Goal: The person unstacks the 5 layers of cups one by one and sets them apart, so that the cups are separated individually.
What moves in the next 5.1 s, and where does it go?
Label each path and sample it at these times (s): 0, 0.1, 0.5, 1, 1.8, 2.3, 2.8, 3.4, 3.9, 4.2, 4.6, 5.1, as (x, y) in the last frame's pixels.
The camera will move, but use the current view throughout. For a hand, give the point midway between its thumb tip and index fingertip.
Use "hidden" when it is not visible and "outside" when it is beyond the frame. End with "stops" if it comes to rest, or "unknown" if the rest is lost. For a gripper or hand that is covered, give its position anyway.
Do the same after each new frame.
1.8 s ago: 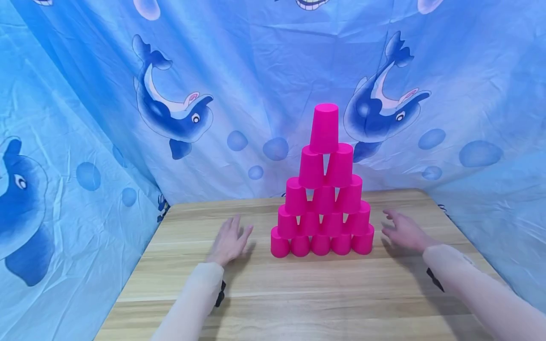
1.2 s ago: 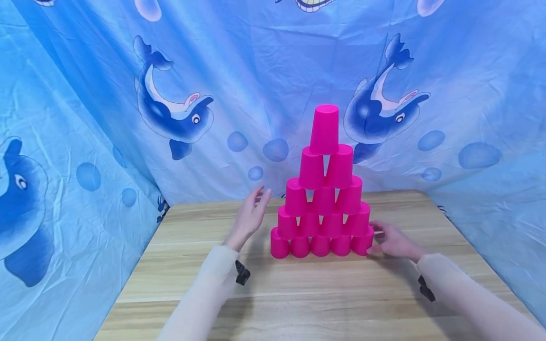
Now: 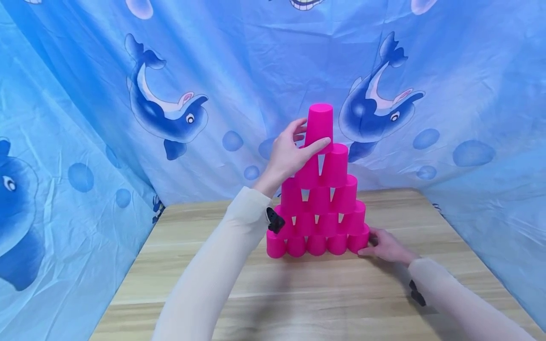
pink plastic cup: (319, 128) (320, 127) (320, 129) (303, 118) (241, 164) (221, 191) (191, 222) (156, 241) stops
left hand: (312, 129) (314, 128) (318, 131) (301, 124) (238, 166) (216, 194) (183, 225) (147, 248) (145, 249) (141, 249) (152, 243) (196, 220)

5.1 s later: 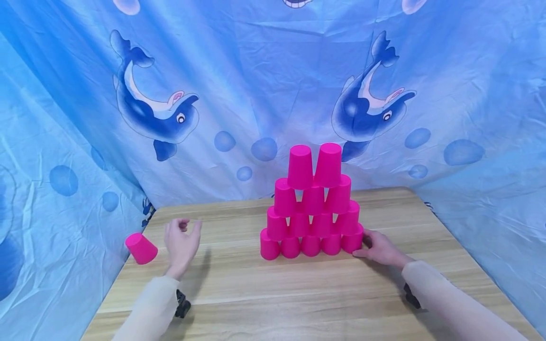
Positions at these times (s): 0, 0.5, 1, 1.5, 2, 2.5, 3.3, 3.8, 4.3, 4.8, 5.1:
pink plastic cup: (300, 167) (300, 167) (300, 167) (300, 167) (300, 166) (300, 166) (276, 160) (239, 172) (215, 213) (189, 240) (178, 247)
left hand: (187, 222) (232, 192) (270, 171) (288, 163) (296, 161) (299, 163) (274, 158) (236, 170) (209, 212) (179, 240) (168, 248)

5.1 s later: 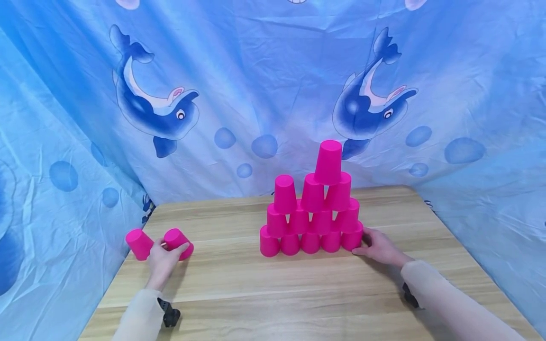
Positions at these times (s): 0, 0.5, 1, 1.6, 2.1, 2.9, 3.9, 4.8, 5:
pink plastic cup: (178, 243) (169, 245) (162, 247) (159, 246) (161, 244) stops
left hand: (169, 245) (160, 248) (150, 249) (148, 248) (151, 245) (192, 187) (309, 156) (328, 157) (329, 155)

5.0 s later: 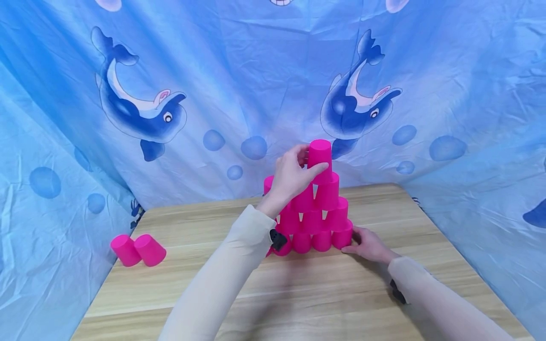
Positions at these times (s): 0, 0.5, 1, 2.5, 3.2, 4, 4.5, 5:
pink plastic cup: (320, 161) (295, 155) (255, 159) (187, 249) (173, 252) (170, 251) (165, 247) (165, 247)
left hand: (316, 155) (290, 148) (246, 154) (174, 247) (161, 253) (158, 251) (158, 226) (222, 210)

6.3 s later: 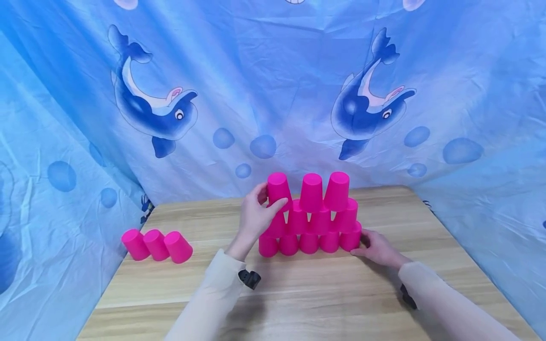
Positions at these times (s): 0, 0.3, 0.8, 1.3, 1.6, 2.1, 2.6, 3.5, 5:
pink plastic cup: (279, 191) (262, 191) (230, 210) (213, 235) (207, 242) (200, 243) stops
left hand: (275, 191) (257, 190) (223, 210) (206, 233) (197, 241) (191, 244) (190, 232) (265, 191) (307, 189)

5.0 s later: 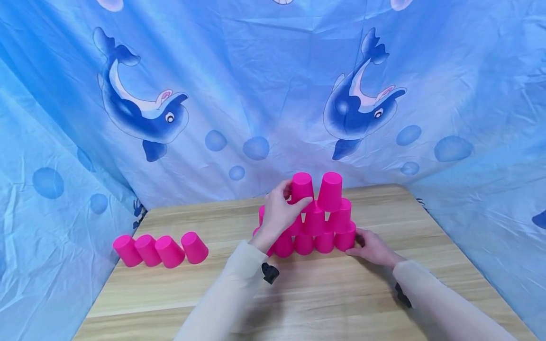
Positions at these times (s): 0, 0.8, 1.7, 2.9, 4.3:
pink plastic cup: (302, 191) (268, 204) (201, 253) (93, 292) (105, 282)
left hand: (300, 190) (264, 203) (195, 252) (80, 292) (95, 281)

